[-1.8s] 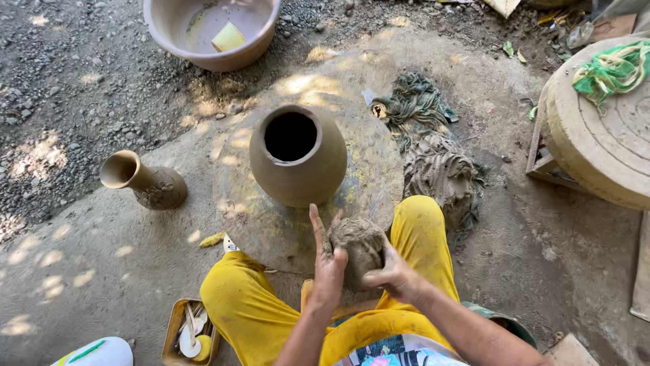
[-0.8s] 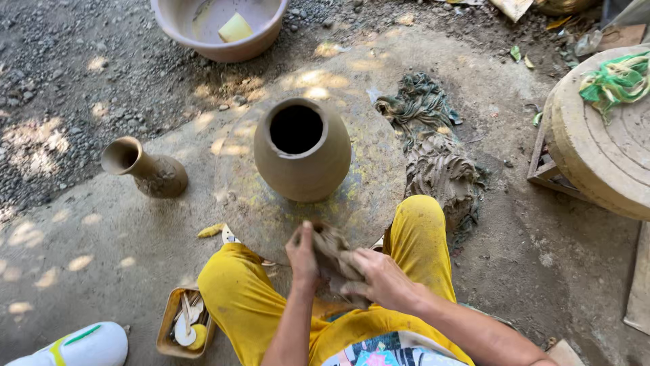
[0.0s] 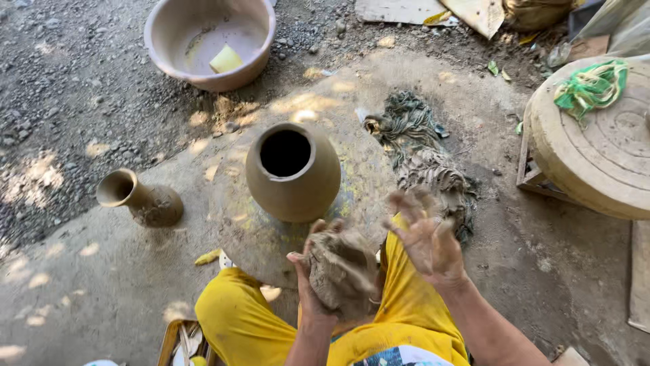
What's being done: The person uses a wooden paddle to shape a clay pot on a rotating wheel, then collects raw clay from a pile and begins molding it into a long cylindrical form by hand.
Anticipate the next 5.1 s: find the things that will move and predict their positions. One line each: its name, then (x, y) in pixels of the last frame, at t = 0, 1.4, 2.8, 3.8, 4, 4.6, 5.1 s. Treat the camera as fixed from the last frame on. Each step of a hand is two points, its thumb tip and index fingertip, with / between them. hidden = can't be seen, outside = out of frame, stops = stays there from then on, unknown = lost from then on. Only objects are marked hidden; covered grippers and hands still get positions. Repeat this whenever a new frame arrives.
lump of wet clay: (340, 269) (341, 257) (325, 257) (335, 251) (332, 232) (332, 229) (319, 229)
left hand: (287, 254)/(321, 222) (344, 255)/(329, 226) (335, 256)/(312, 237) (351, 266)/(331, 226) (369, 268)/(327, 222) (353, 255)/(335, 220) (352, 253)/(331, 229)
right hand: (450, 224)/(413, 185) (361, 302)/(352, 221) (364, 302)/(358, 211) (354, 300)/(345, 223) (371, 236)/(341, 226) (336, 283)/(345, 227) (367, 304)/(353, 216)

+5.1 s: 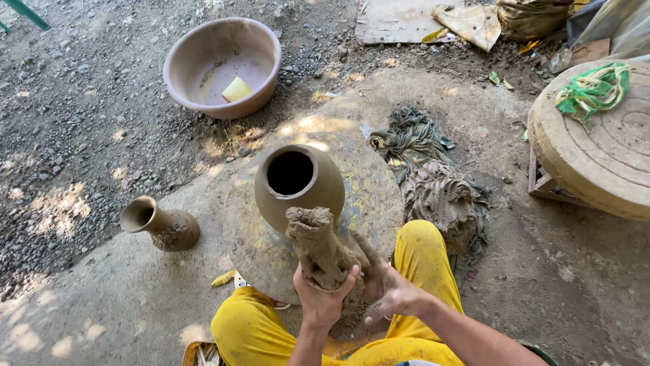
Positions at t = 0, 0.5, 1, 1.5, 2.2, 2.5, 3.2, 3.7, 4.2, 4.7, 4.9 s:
lump of wet clay: (322, 248) (329, 230) (362, 256) (362, 247) (370, 223) (367, 219) (369, 220) (343, 233) (354, 230) (341, 215) (345, 245)
left hand: (354, 270)/(333, 248) (364, 264)/(330, 234) (384, 283)/(360, 256) (384, 299)/(362, 238) (382, 279)/(349, 221) (388, 282)/(373, 241) (386, 278)/(331, 227) (365, 288)/(361, 229) (385, 279)/(362, 225) (369, 255)/(323, 222) (346, 315)/(297, 227)
right hand: (370, 320)/(354, 235) (335, 300)/(329, 268) (348, 244)/(345, 208) (361, 264)/(339, 210) (359, 237)/(364, 189) (388, 226)/(365, 172) (362, 220)/(367, 153) (343, 253)/(312, 201) (348, 225)/(321, 171) (324, 224)/(324, 138) (328, 266)/(309, 222)

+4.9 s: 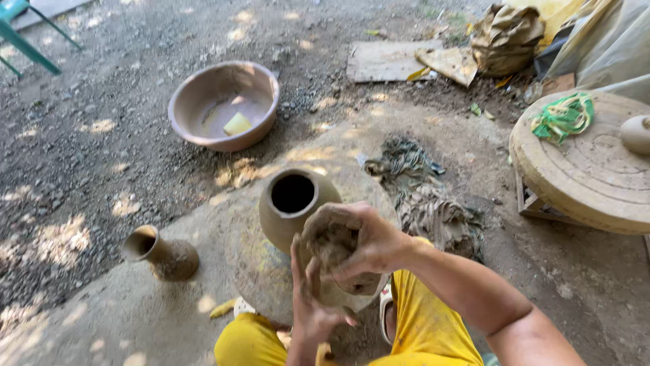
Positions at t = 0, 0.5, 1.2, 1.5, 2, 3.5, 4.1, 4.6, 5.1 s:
lump of wet clay: (343, 258) (353, 258) (350, 244) (353, 232) (347, 238) (376, 168) (358, 177) (352, 180) (353, 180)
left hand: (346, 327)/(297, 244) (370, 330)/(372, 259) (357, 304)/(358, 247) (382, 304)/(367, 251) (384, 295)/(347, 250) (311, 235)/(309, 186) (296, 232)/(299, 184) (286, 213)/(281, 209) (300, 223)/(263, 156)
right hand: (328, 277)/(309, 235) (353, 258)/(319, 219) (343, 225)/(318, 184) (348, 213)/(328, 172) (328, 249)/(317, 180) (412, 122)/(435, 97) (401, 139)/(413, 118) (402, 139)/(412, 122) (401, 138)/(407, 121)

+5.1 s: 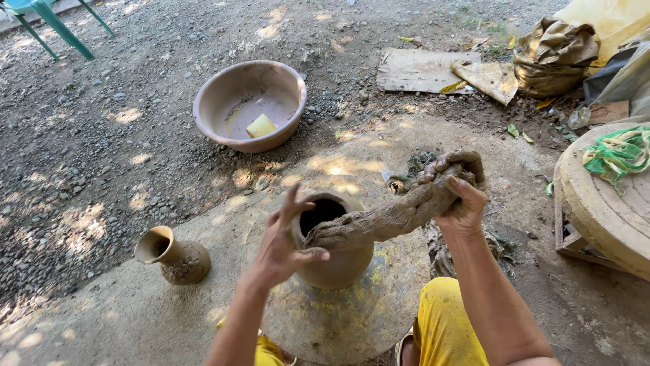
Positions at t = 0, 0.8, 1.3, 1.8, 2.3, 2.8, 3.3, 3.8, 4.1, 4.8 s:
lump of wet clay: (391, 218) (393, 210) (393, 201) (389, 192) (373, 199) (379, 207) (378, 212) (365, 203) (356, 202) (348, 201)
left hand: (329, 259)/(294, 185) (340, 275)/(335, 192) (353, 268)/(339, 190) (360, 255)/(341, 180) (257, 277)/(235, 273) (279, 283)/(256, 284) (334, 271)/(342, 180) (329, 270)/(340, 182) (331, 268)/(333, 181) (336, 265)/(328, 172)
right hand: (449, 176)/(457, 158) (434, 163)/(437, 142) (427, 152)/(432, 134) (417, 140)/(422, 123) (413, 135)/(417, 120) (418, 152)/(425, 138) (409, 167)/(410, 153) (390, 159)/(395, 147) (386, 154)/(381, 147) (370, 151)/(374, 143)

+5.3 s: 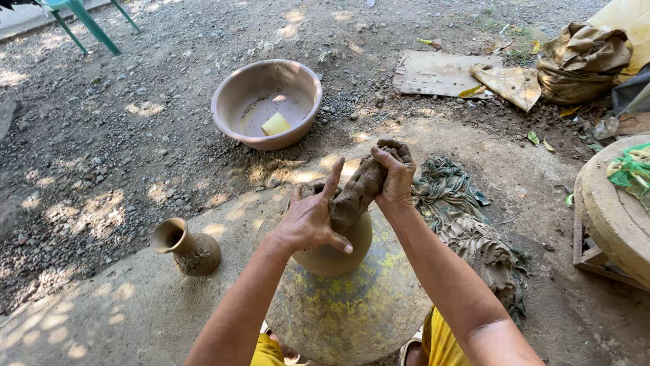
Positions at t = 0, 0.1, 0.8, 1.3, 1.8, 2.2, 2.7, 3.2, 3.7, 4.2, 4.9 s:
lump of wet clay: (355, 193) (355, 191) (355, 190) (358, 187) (343, 201) (344, 205) (351, 205) (356, 194) (354, 200) stops
large round clay pot: (331, 236) (329, 234) (330, 231) (331, 232) (332, 232) (332, 234) (337, 233) stops
left hand: (349, 251)/(338, 163) (350, 248)/(343, 157) (355, 236)/(338, 155) (365, 226)/(339, 150) (297, 227)/(256, 214) (297, 297)/(279, 298) (321, 215)/(287, 182) (351, 241)/(353, 162) (355, 244)/(355, 159) (361, 248)/(351, 158) (366, 244)/(339, 159)
right hand: (377, 151)/(383, 143) (373, 151)/(380, 144) (362, 153)/(367, 147) (361, 155)/(364, 150) (361, 160)/(361, 153) (368, 162)/(367, 159) (374, 167)/(372, 158) (371, 166)/(366, 164) (368, 171)/(364, 174) (368, 175)/(363, 177) (380, 212)/(376, 173)

